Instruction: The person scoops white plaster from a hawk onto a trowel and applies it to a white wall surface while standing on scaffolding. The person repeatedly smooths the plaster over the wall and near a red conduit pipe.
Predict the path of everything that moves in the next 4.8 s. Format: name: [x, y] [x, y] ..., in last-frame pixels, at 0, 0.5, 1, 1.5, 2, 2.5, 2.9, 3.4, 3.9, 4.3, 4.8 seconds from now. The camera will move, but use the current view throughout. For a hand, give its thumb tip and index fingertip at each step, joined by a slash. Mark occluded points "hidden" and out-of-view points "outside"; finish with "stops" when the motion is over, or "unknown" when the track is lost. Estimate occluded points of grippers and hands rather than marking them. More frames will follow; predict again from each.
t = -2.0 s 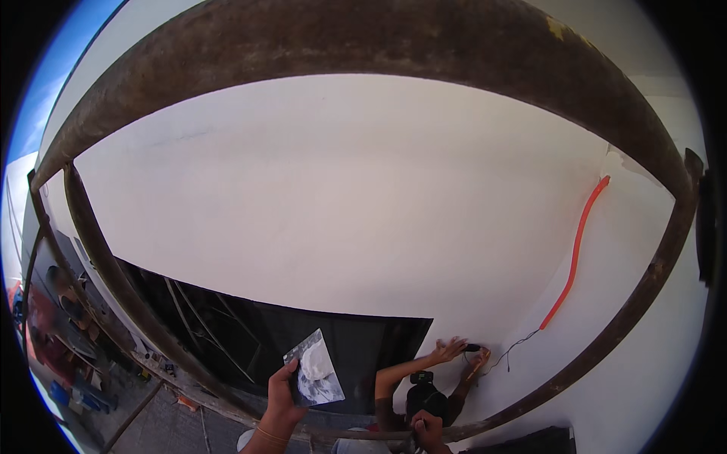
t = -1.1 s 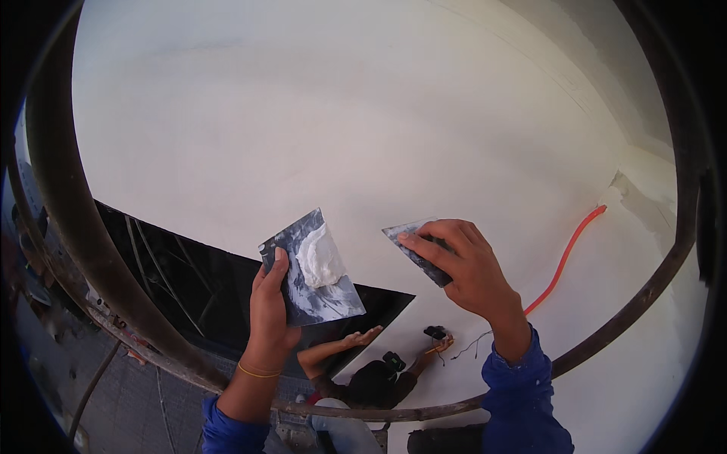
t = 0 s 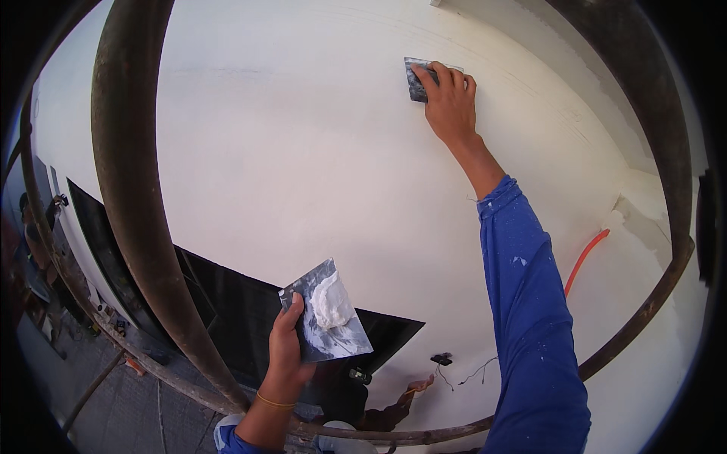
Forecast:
large metal plaster plate (hawk): [325, 313] [322, 312] [329, 392] [337, 417] [339, 422] [336, 422] [335, 423] [330, 420] [316, 419] stops
small metal scraper trowel: [432, 81] [391, 234] [391, 258] [351, 252] [345, 250] [337, 251] [345, 249] [345, 235] [408, 235] [452, 259] [459, 238]
left hand: [297, 295]/[313, 293] [291, 293]/[307, 293] [305, 377]/[320, 376] [315, 404]/[329, 405] [320, 407]/[332, 411] [317, 405]/[328, 408] [316, 409]/[330, 411] [310, 404]/[325, 405] [299, 404]/[316, 402] stops
right hand: [435, 93]/[416, 67] [412, 245]/[380, 227] [394, 269]/[373, 260] [354, 261]/[335, 249] [349, 263]/[330, 250] [334, 255]/[322, 238] [343, 258]/[330, 241] [344, 246]/[333, 229] [404, 244]/[405, 218] [454, 268]/[478, 258] [450, 249]/[461, 225]

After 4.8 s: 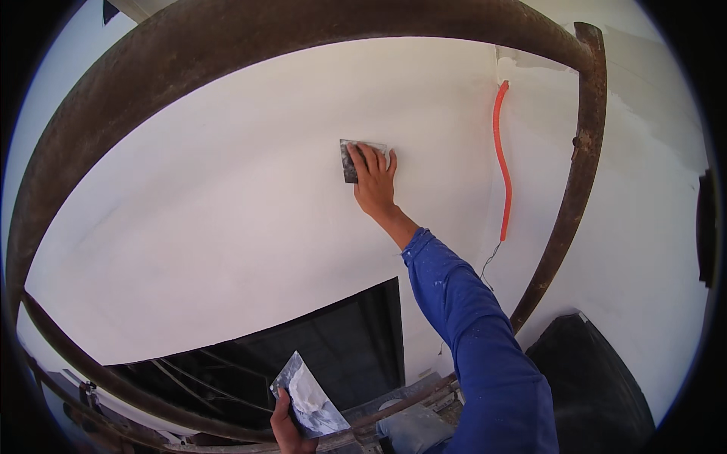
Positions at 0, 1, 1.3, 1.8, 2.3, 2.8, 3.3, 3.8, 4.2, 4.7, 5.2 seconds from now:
large metal plaster plate (hawk): [306, 398] [268, 356] [270, 369] [328, 394] [333, 399] [333, 402] [329, 401] [299, 381] [307, 384] [326, 393] [328, 397]
small metal scraper trowel: [362, 161] [328, 362] [266, 259] [183, 88] [183, 81] [243, 247] [299, 315] [328, 380] [232, 257] [173, 181] [257, 291]
left hand: [287, 393]/[299, 381] [245, 362]/[258, 352] [244, 381]/[252, 370] [309, 399]/[314, 390] [311, 403]/[319, 397] [314, 406]/[323, 399] [305, 404]/[316, 395] [279, 386]/[294, 377] [283, 390]/[292, 382] [305, 396]/[314, 389] [307, 400]/[317, 394]
right hand: [362, 176]/[352, 149] [349, 357]/[312, 380] [277, 261]/[251, 260] [197, 85]/[186, 83] [196, 86]/[180, 75] [252, 261]/[229, 252] [312, 319]/[290, 314] [358, 365]/[322, 396] [250, 250]/[226, 253] [185, 182]/[166, 174] [262, 297]/[241, 292]

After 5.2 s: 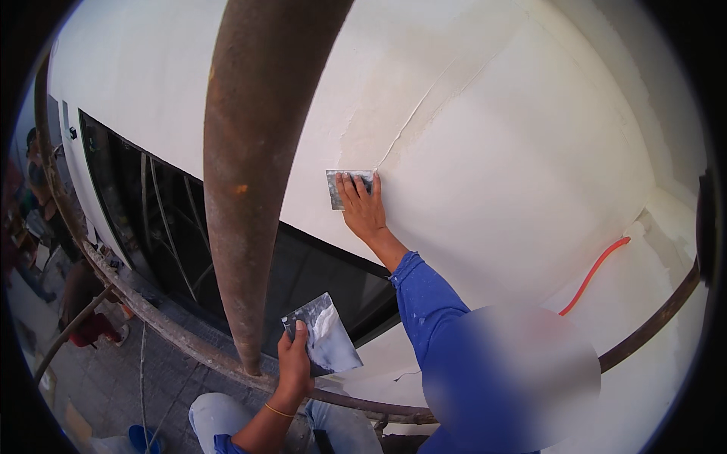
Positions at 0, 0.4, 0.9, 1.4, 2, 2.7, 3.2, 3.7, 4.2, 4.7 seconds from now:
large metal plaster plate (hawk): [321, 336] [320, 331] [319, 319] [326, 334] [332, 329] [325, 332] [326, 335] [336, 332] [316, 331] [316, 336]
small metal scraper trowel: [351, 190] [359, 248] [424, 209] [497, 3] [403, 186] [531, 30] [481, 64] [374, 321] [469, 84] [383, 188]
left hand: [299, 321]/[311, 324] [294, 317]/[308, 315] [293, 301]/[315, 294] [306, 316]/[321, 315] [310, 311]/[332, 310] [302, 312]/[321, 308] [305, 318]/[325, 315] [308, 314]/[336, 312] [290, 311]/[314, 310] [291, 320]/[313, 320]
right hand: [347, 199]/[339, 176] [364, 262]/[348, 238] [440, 221]/[410, 202] [506, 16]/[497, 1] [425, 194]/[383, 174] [542, 45]/[528, 23] [490, 77]/[478, 57] [389, 327]/[338, 338] [485, 102]/[470, 73] [375, 200]/[371, 175]

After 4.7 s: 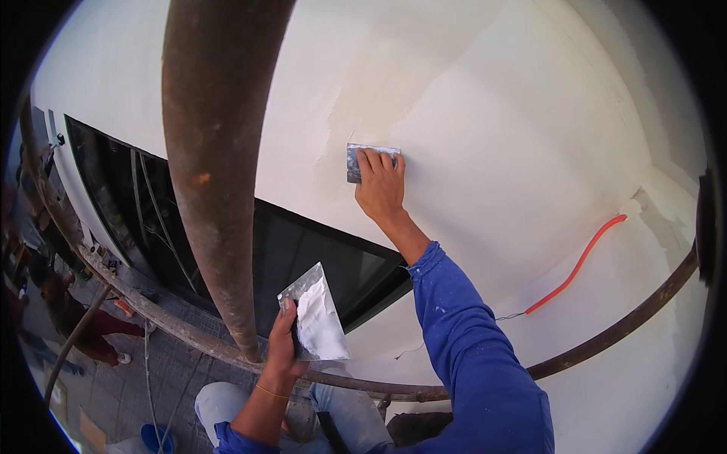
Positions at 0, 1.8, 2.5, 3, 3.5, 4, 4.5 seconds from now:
large metal plaster plate (hawk): [314, 316] [312, 274] [350, 323] [351, 322] [342, 331] [333, 312] [351, 308]
small metal scraper trowel: [373, 165] [415, 286] [392, 8] [388, 9] [316, 165] [309, 225] [385, 320]
left hand: [288, 301]/[310, 299] [274, 268]/[290, 257] [325, 309]/[342, 317] [332, 312]/[348, 321] [321, 317]/[338, 328] [309, 302]/[327, 304] [321, 283]/[360, 284]
right hand: [365, 177]/[360, 153] [441, 291]/[392, 300] [403, 25]/[393, 2] [396, 26]/outside [315, 175]/[301, 154] [327, 238]/[303, 219] [394, 334]/[362, 340]

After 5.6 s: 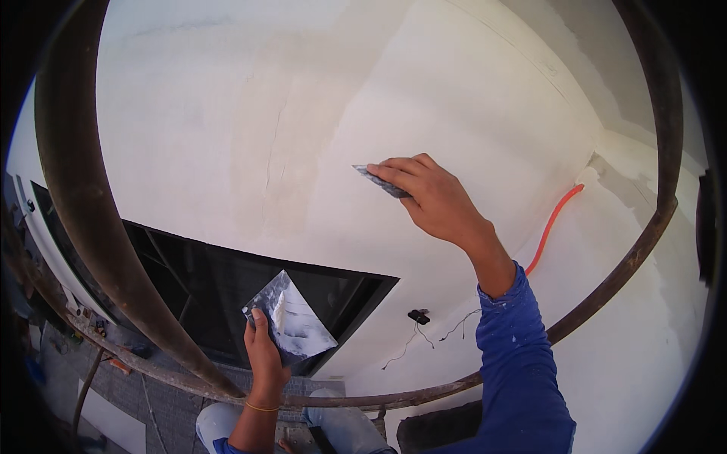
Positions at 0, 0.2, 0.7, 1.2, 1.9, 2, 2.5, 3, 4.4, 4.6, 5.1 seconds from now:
large metal plaster plate (hawk): [287, 319] [289, 336] [291, 339] [292, 340] [323, 321] [321, 322] [291, 277] [282, 324] [287, 336] [279, 331] [282, 325]
small metal scraper trowel: [384, 182] [393, 92] [377, 89] [322, 227] [356, 317] [370, 292] [351, 322] [317, 68] hidden [286, 248] [317, 309]
left hand: [254, 308]/[271, 307] [259, 324]/[274, 323] [263, 326]/[280, 328] [261, 329]/[278, 329] [295, 300]/[322, 295] [288, 297]/[316, 295] [256, 267]/[280, 280] [252, 316]/[267, 314] [245, 328]/[259, 325] [243, 328]/[258, 325] [260, 317]/[278, 309]
right hand: [405, 195]/[377, 174] [408, 107]/[394, 86] [382, 103]/[378, 77] [324, 235]/[311, 219] [371, 332]/[339, 337] [389, 305]/[350, 304] [383, 325]/[330, 337] [333, 83]/[315, 60] [276, 221]/[263, 203] [288, 255]/[273, 243] [327, 320]/[296, 323]

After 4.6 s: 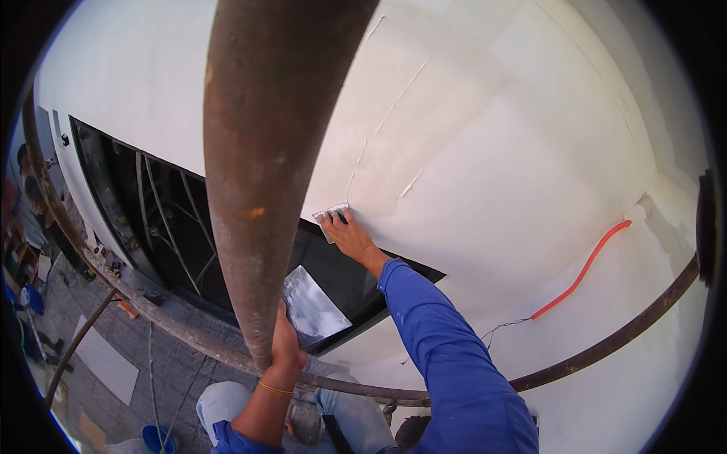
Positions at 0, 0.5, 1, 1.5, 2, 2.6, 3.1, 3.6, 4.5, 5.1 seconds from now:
large metal plaster plate (hawk): [311, 308] [318, 302] [313, 300] [318, 302] [311, 300] [313, 300] [315, 303] [312, 300] [318, 303] [341, 305]
small metal scraper trowel: [333, 222] [367, 291] [390, 111] [346, 153] [318, 182] [354, 254] [389, 229] [417, 35] [344, 243] [412, 274]
left hand: [273, 297]/[290, 296] [296, 288]/[318, 284] [285, 287]/[305, 282] [285, 288]/[304, 283] [278, 291]/[295, 283] [288, 288]/[305, 283] [289, 286]/[311, 282] [288, 286]/[310, 284] [290, 287]/[307, 283] [312, 279]/[335, 281]
right hand: [333, 231]/[321, 215] [371, 305]/[344, 301] [408, 127]/[386, 97] [389, 28]/[386, 13] [305, 194]/[303, 175] [357, 271]/[345, 248] [410, 238]/[376, 219] [427, 49]/[417, 26] [349, 250]/[338, 232] [431, 285]/[392, 275]

